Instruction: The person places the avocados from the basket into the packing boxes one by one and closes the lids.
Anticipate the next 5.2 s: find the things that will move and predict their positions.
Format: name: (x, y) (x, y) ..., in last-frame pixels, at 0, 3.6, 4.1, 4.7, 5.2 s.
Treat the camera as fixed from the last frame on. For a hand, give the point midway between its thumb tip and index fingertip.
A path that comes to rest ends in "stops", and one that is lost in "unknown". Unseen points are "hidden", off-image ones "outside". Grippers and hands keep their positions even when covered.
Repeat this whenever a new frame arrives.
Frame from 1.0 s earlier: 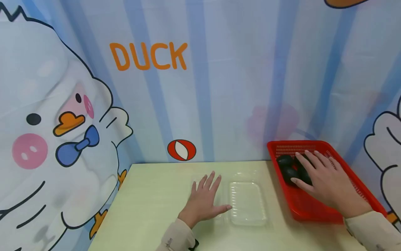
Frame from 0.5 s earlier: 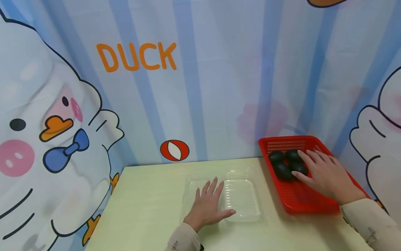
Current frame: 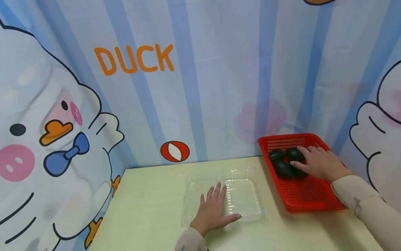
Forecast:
right hand: (286, 154) (286, 166) (287, 167) (290, 165) (289, 164)

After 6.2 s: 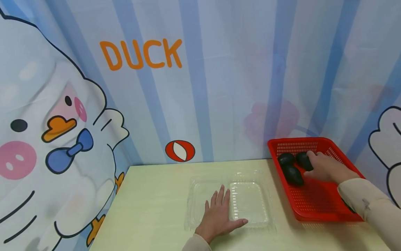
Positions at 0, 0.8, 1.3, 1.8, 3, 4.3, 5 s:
dark green avocado: (310, 163) (311, 163) (311, 164) (309, 167) (296, 178) (257, 188) (245, 190)
right hand: (297, 163) (298, 162) (299, 163) (297, 165) (285, 174) (249, 184) (239, 186)

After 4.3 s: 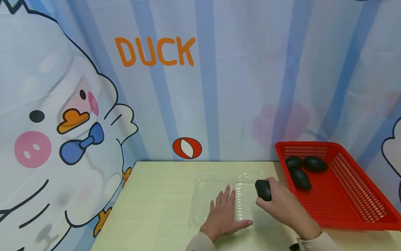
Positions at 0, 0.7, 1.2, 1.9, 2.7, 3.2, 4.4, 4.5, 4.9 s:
dark green avocado: (264, 190) (251, 191) (248, 193) (246, 196) (246, 202) (245, 204) (245, 210) stops
right hand: (256, 186) (245, 187) (243, 188) (242, 191) (242, 199) (240, 202) (244, 194) (246, 192) (258, 182)

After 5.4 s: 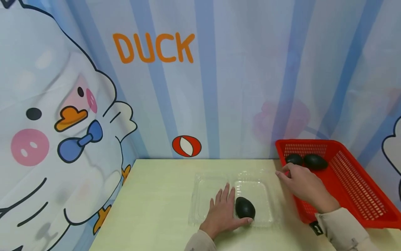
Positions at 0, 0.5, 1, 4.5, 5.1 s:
right hand: (271, 169) (280, 169) (287, 165) unknown

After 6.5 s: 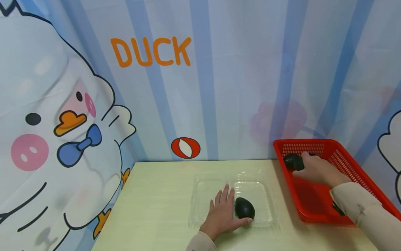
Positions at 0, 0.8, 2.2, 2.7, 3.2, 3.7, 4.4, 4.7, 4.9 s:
dark green avocado: (298, 164) (290, 167) (259, 187) (258, 193) (258, 196) (259, 198) (259, 201) stops
right hand: (288, 164) (279, 164) (252, 182) (252, 187) (251, 188) (251, 189) (250, 192) stops

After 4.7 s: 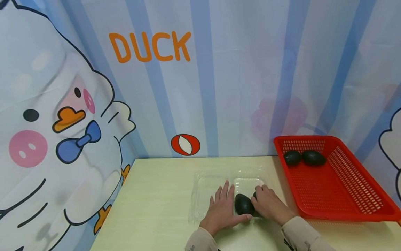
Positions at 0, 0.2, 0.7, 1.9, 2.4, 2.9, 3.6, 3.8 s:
right hand: (250, 191) (250, 191) (248, 189) (255, 158) (267, 148) (276, 143) (279, 149) (280, 151)

